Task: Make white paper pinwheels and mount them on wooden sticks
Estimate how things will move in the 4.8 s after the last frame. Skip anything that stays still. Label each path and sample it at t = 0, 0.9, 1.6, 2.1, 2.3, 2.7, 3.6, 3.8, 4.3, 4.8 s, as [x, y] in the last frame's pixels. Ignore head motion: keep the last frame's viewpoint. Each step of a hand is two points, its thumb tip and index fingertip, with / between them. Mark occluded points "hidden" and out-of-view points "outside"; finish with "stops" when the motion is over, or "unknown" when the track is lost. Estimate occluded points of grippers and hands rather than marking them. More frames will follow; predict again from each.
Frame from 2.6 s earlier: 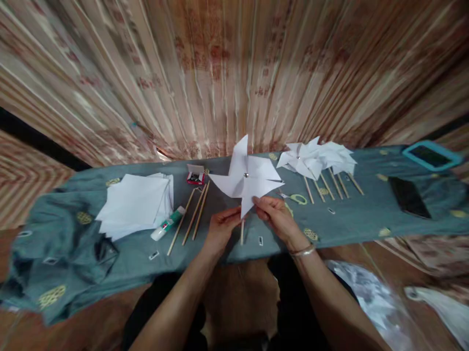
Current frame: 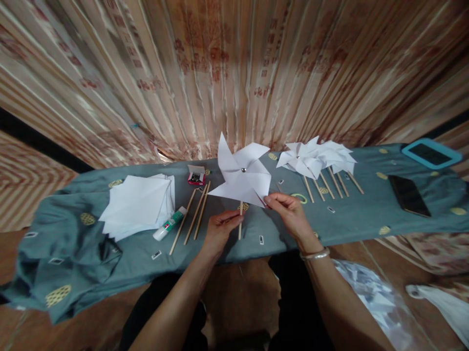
white paper pinwheel on a wooden stick: [243, 172] [251, 177] [248, 176] [245, 174] [245, 175] [247, 175] [254, 179] stops
right hand: [264, 199]/[264, 206] [298, 175]/[290, 175] [279, 188]/[280, 190] [264, 200]/[264, 205] [257, 204]/[257, 211] [246, 211]/[249, 220] [270, 198]/[269, 202] [263, 201]/[267, 208] [269, 207]/[272, 216] [286, 189]/[286, 192]

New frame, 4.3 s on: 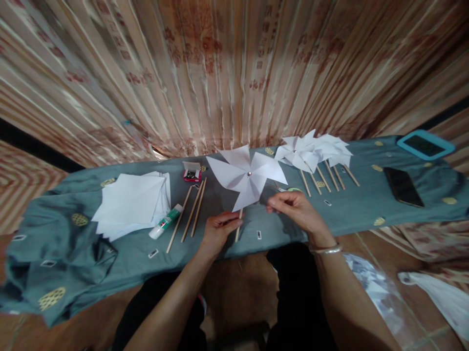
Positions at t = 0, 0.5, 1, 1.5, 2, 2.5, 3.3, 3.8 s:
white paper pinwheel on a wooden stick: [249, 175] [251, 176] [241, 172] [241, 173] [237, 168] [244, 160] [292, 148] [285, 154]
left hand: [244, 221]/[242, 214] [244, 221]/[243, 216] [241, 219]/[240, 213] [241, 219]/[240, 213] [241, 215]/[239, 210] [250, 210]/[247, 204] stops
right hand: [265, 202]/[268, 211] [282, 184]/[282, 186] [263, 198]/[264, 204] [245, 208]/[248, 216] [241, 217]/[245, 223] [238, 223]/[242, 230] [300, 193]/[305, 200] [299, 190]/[305, 196]

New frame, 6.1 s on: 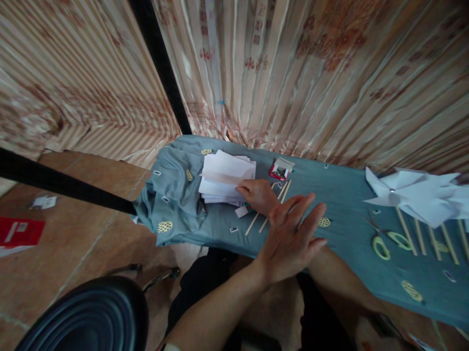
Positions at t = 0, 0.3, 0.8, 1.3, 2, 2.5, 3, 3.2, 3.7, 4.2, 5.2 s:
square white paper sheet: [227, 175] [227, 175] [227, 175] [228, 175] [253, 163] [322, 211] [312, 228] [311, 229] [316, 233] [316, 233] [311, 232]
left hand: [328, 243]/[324, 205] [344, 263]/[338, 237] unknown
right hand: [235, 190]/[237, 192] [246, 181]/[244, 184] unknown

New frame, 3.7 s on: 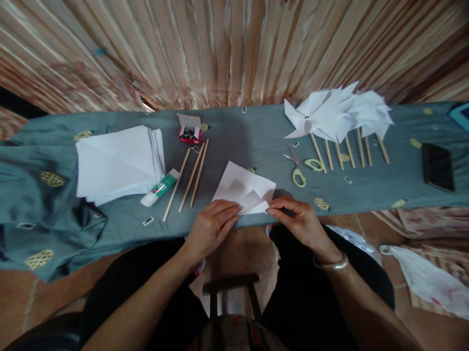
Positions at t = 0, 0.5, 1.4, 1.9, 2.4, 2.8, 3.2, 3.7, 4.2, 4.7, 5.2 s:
left hand: [238, 218]/[244, 209] [234, 212]/[239, 211] [224, 209]/[227, 193] [225, 208]/[224, 192] [231, 215]/[239, 213] [232, 216]/[238, 211] [226, 209]/[233, 206] [232, 216]/[240, 200] [245, 231]/[246, 206] stops
right hand: [268, 211]/[267, 211] [266, 207]/[264, 205] [255, 187]/[257, 193] [249, 183]/[250, 184] [275, 257]/[267, 247] [263, 204]/[260, 206] [262, 196]/[264, 200] [251, 184]/[249, 183] [250, 181]/[250, 181] [250, 182]/[250, 181] [246, 199]/[248, 177]

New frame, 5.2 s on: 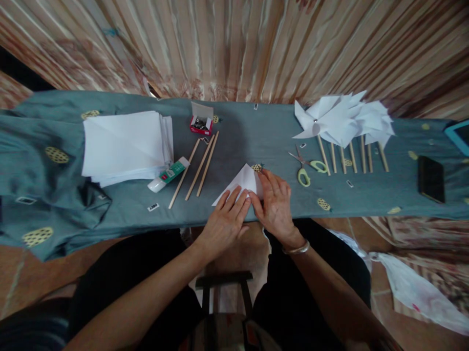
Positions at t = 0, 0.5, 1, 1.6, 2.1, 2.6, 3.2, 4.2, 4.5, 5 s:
square white paper sheet: [243, 184] [250, 188] [249, 189] [268, 176] [255, 182] [279, 199] [269, 191] [265, 194] [259, 196] [254, 193]
left hand: [246, 226]/[250, 200] [229, 225]/[235, 203] [214, 229]/[221, 207] [216, 230]/[219, 210] [248, 192]/[242, 185] [274, 211]/[265, 202] [264, 199]/[254, 172] [255, 216]/[264, 214] [251, 220]/[255, 216] [242, 209]/[248, 188]
right hand: [252, 192]/[256, 171] [285, 195]/[291, 177] [277, 200]/[277, 187] [295, 193]/[297, 192] [294, 205]/[285, 195] [298, 200]/[288, 188] [285, 191]/[287, 175] [289, 222]/[271, 207] [275, 210]/[269, 207] [263, 190]/[263, 185]

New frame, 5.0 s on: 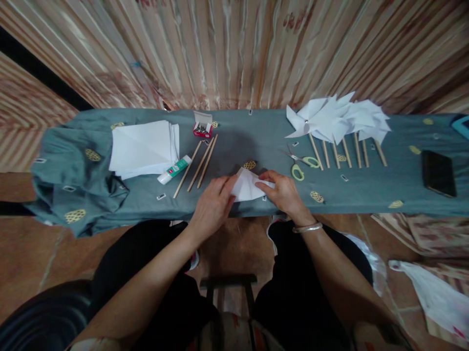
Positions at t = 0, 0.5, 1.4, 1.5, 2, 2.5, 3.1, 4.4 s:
square white paper sheet: [247, 185] [243, 183] [244, 183] [244, 182] [243, 183] [248, 186] [249, 184] [256, 202]
left hand: [235, 197]/[240, 179] [251, 217]/[254, 193] [251, 217]/[253, 192] [251, 217]/[253, 192] [249, 218]/[251, 192] [217, 222]/[221, 198] [226, 221]/[229, 195] [228, 198]/[218, 176]
right hand: [257, 183]/[257, 179] [255, 180]/[256, 177] [255, 179]/[256, 176] [256, 179]/[257, 176] [254, 190]/[257, 174] [285, 189]/[295, 172] [238, 201]/[234, 182] [273, 185]/[272, 184]

